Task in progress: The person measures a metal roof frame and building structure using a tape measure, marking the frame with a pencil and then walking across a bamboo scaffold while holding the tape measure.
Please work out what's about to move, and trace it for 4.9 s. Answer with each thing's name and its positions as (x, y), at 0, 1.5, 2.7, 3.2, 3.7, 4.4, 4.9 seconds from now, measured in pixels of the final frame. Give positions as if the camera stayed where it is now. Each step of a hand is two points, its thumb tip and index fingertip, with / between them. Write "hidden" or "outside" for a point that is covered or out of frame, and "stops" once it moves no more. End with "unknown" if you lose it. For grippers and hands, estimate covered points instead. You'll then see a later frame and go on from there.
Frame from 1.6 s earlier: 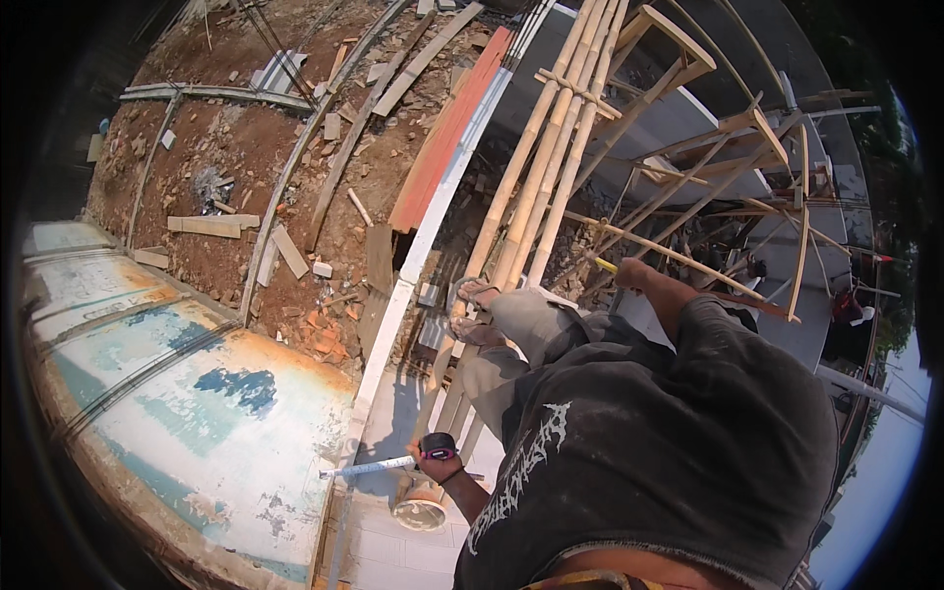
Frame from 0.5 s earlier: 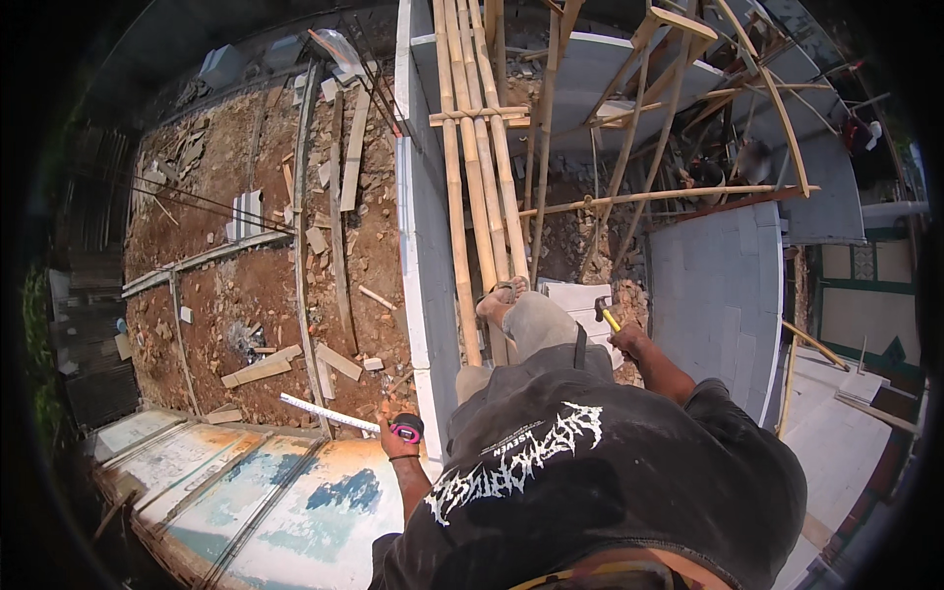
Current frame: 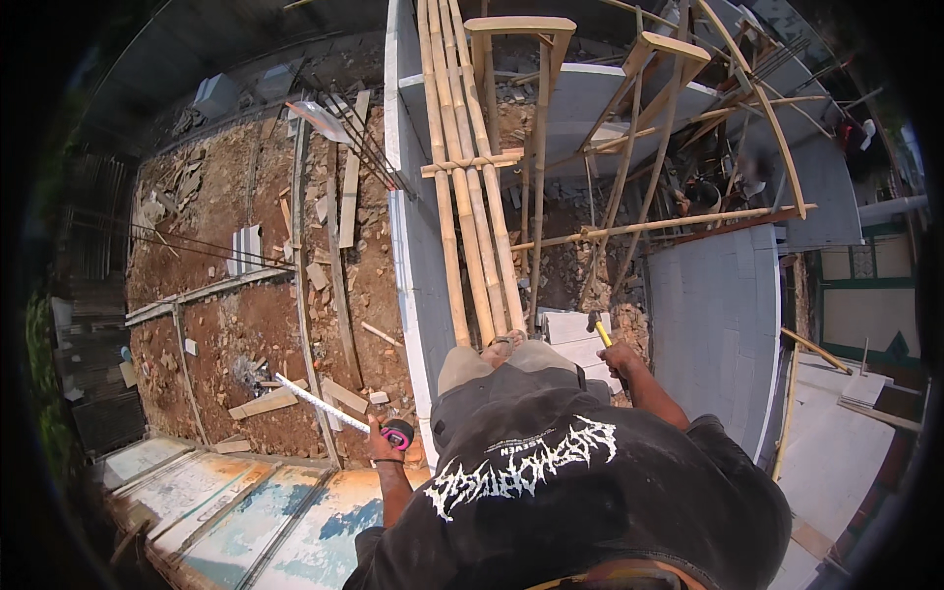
black and pink tape measure: (397, 435) (355, 97) outside outside outside (435, 5) outside
yellow-handled claw hammer: (603, 335) hidden (524, 79) (501, 19) (477, 3) (453, 19) (455, 25)
left hand: (368, 417)/(381, 418) (329, 77)/(343, 83) outside outside outside (425, 8)/(433, 10) (428, 3)/(436, 4)
right hand: (598, 354)/(605, 360) (567, 197)/(572, 203) (523, 87)/(528, 97) (497, 23)/(504, 28) (471, 6)/(477, 12) (448, 24)/(453, 27) (449, 30)/(454, 34)

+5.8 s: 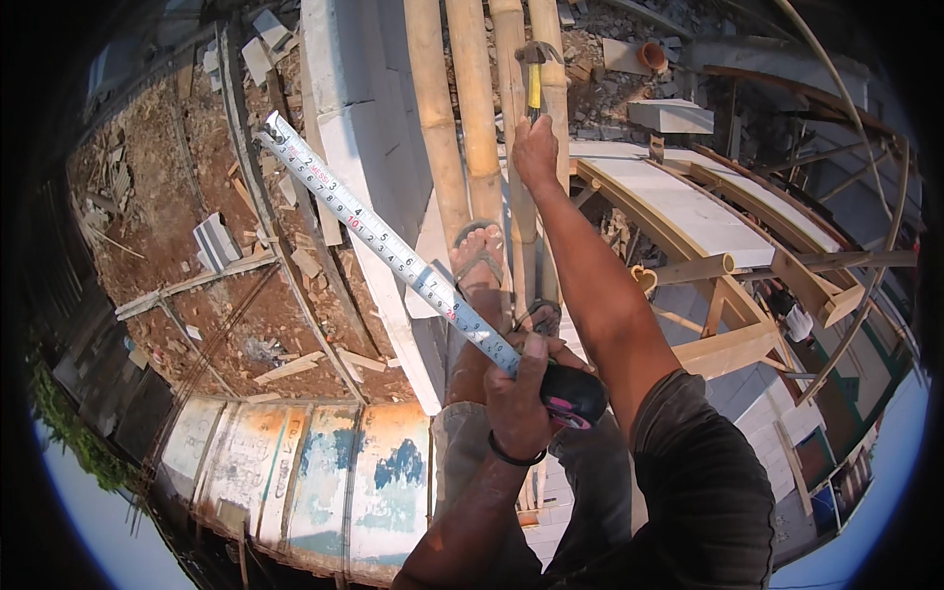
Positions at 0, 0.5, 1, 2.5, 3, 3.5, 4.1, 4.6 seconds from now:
black and pink tape measure: (569, 397) (566, 386) (501, 400) (323, 583) (367, 561) (368, 524) (315, 521) (301, 503)
yellow-handled claw hammer: (534, 87) (540, 82) (715, 406) (676, 349) (630, 365) (697, 409) stops
left hand: (529, 338)/(561, 349) (533, 330)/(559, 343) (467, 351)/(486, 357) (306, 556)/(313, 557) (353, 535)/(359, 533) (343, 502)/(351, 498) (269, 491)/(285, 487) (253, 469)/(268, 467)
right hand: (521, 119)/(536, 124) (528, 116)/(540, 123) (669, 385)/(665, 399) (638, 337)/(641, 350) (617, 362)/(622, 360) (720, 377)/(709, 374) (776, 360)/(765, 344) (739, 362)/(728, 364)

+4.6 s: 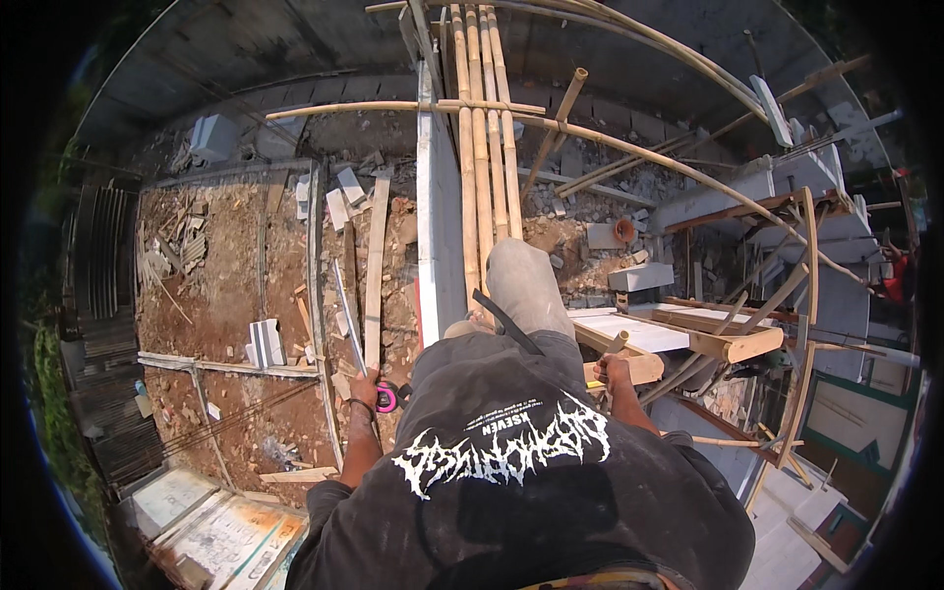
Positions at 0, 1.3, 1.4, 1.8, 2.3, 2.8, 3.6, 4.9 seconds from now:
black and pink tape measure: (385, 397) (382, 281) (387, 282) (392, 212) (413, 183) (434, 100) (478, 69) (393, 89)
left hand: (376, 365)/(380, 371) (374, 248)/(378, 258) (384, 250)/(387, 260) (387, 184)/(390, 193) (400, 160)/(406, 168) (407, 95)/(419, 99) (463, 84)/(475, 90) (374, 87)/(381, 83)
right hand: (607, 354)/(602, 357) (616, 260)/(611, 263) (622, 239)/(618, 242) (610, 151)/(608, 157) (575, 38)/(575, 44) (449, 44)/(453, 52) (467, 61)/(468, 61) (438, 63)/(438, 63)

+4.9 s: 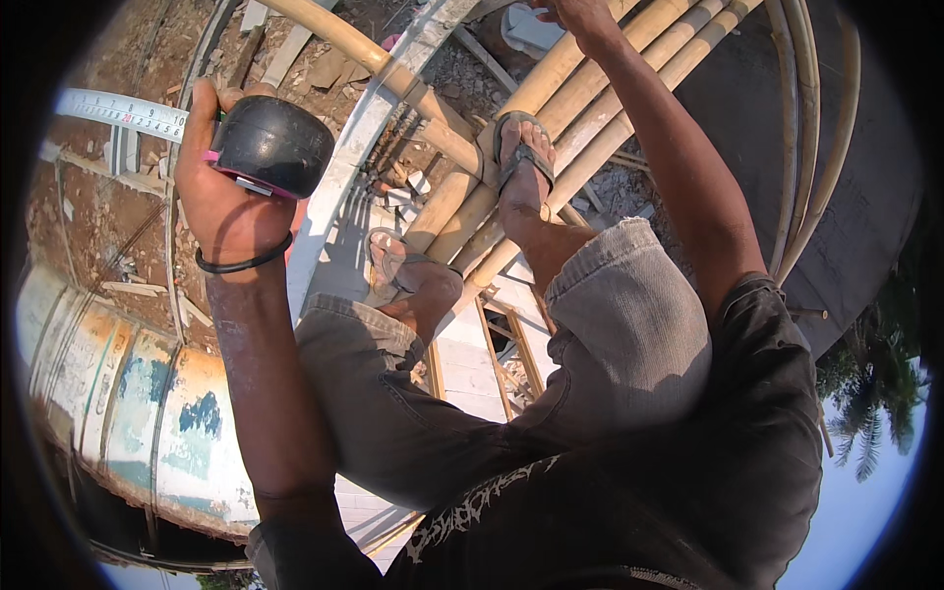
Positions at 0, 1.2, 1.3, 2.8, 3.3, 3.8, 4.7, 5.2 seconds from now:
black and pink tape measure: (271, 147) outside outside (327, 13) (342, 26) (428, 41) (427, 73) (417, 43)
left hand: (203, 96)/(229, 106) outside outside (258, 22)/(282, 14) (293, 18)/(312, 11) (372, 9)/(393, 22) (398, 31)/(408, 45) (375, 7)/(391, 24)

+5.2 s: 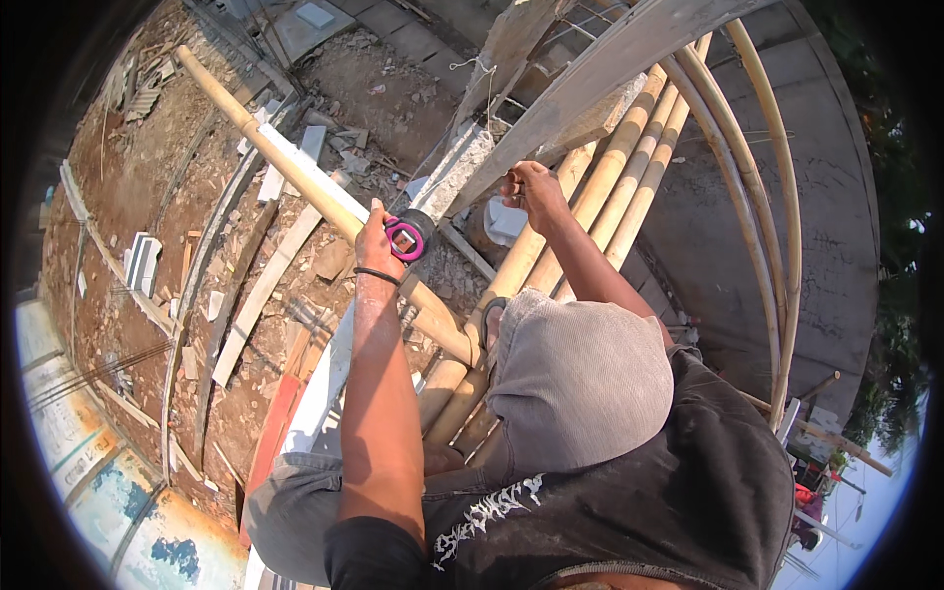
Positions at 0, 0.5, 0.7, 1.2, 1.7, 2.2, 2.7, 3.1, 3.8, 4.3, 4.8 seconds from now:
black and pink tape measure: (407, 236) (418, 226) (424, 206) (424, 141) (415, 125) (460, 124) (462, 135) (443, 161) (441, 140) (450, 146) (451, 174)
thin white string: (497, 140) (499, 134) (501, 133) (477, 129) (470, 119) (536, 156) (563, 146) (572, 147) (485, 121) (545, 164) (548, 142)
left hand: (373, 199)/(385, 217) (379, 186)/(393, 208) (390, 166)/(403, 188) (386, 100)/(398, 117) (376, 80)/(390, 98) (418, 75)/(432, 99) (435, 85)/(445, 108) (407, 109)/(421, 135) (407, 86)/(419, 110) (411, 92)/(433, 114) (420, 126)/(454, 136)
right hand: (517, 165)/(512, 172) (538, 157)/(534, 155) (530, 159)/(523, 157) (482, 136)/(476, 143) (493, 111)/(480, 124) (563, 104)/(557, 106) (618, 116)/(618, 103) (647, 120)/(642, 109) (505, 127)/(487, 138) (608, 104)/(594, 104) (597, 127)/(597, 122)

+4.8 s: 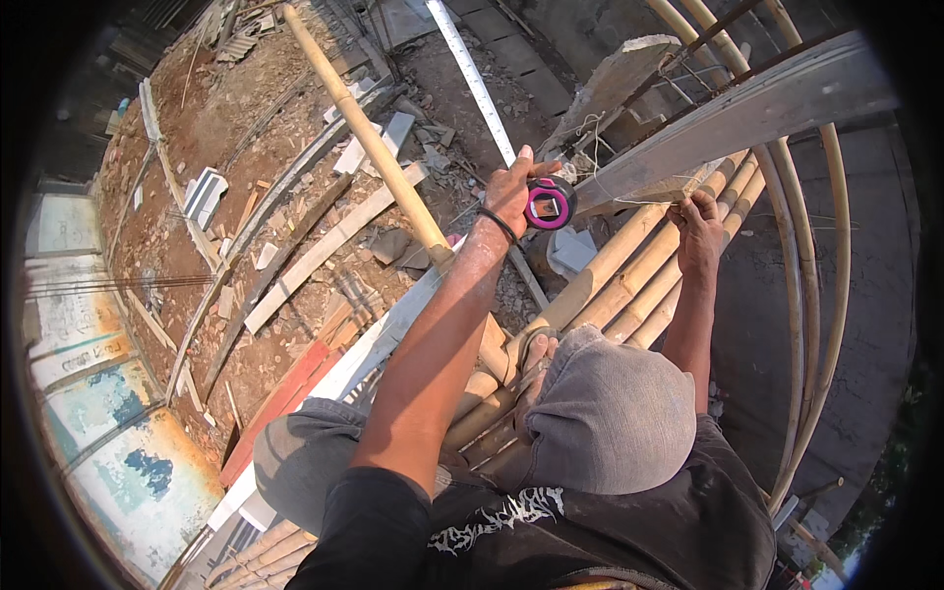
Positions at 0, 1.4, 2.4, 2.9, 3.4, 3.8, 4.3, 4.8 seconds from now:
black and pink tape measure: (549, 204) (480, 174) (503, 286) (505, 296) (454, 200) (502, 190) (500, 191) (458, 265)
left hand: (534, 149)/(561, 169) (448, 128)/(468, 155) (475, 230)/(500, 258) (479, 240)/(502, 268) (402, 152)/(438, 173) (448, 115)/(482, 142) (430, 132)/(474, 155) (467, 187)/(496, 214)
right hand: (691, 201)/(692, 196) (571, 189)/(562, 184) (541, 279)/(542, 285) (527, 281)/(527, 285) (519, 248)/(514, 235) (488, 203)/(503, 144) (483, 224)/(514, 152) (495, 187)/(476, 179)

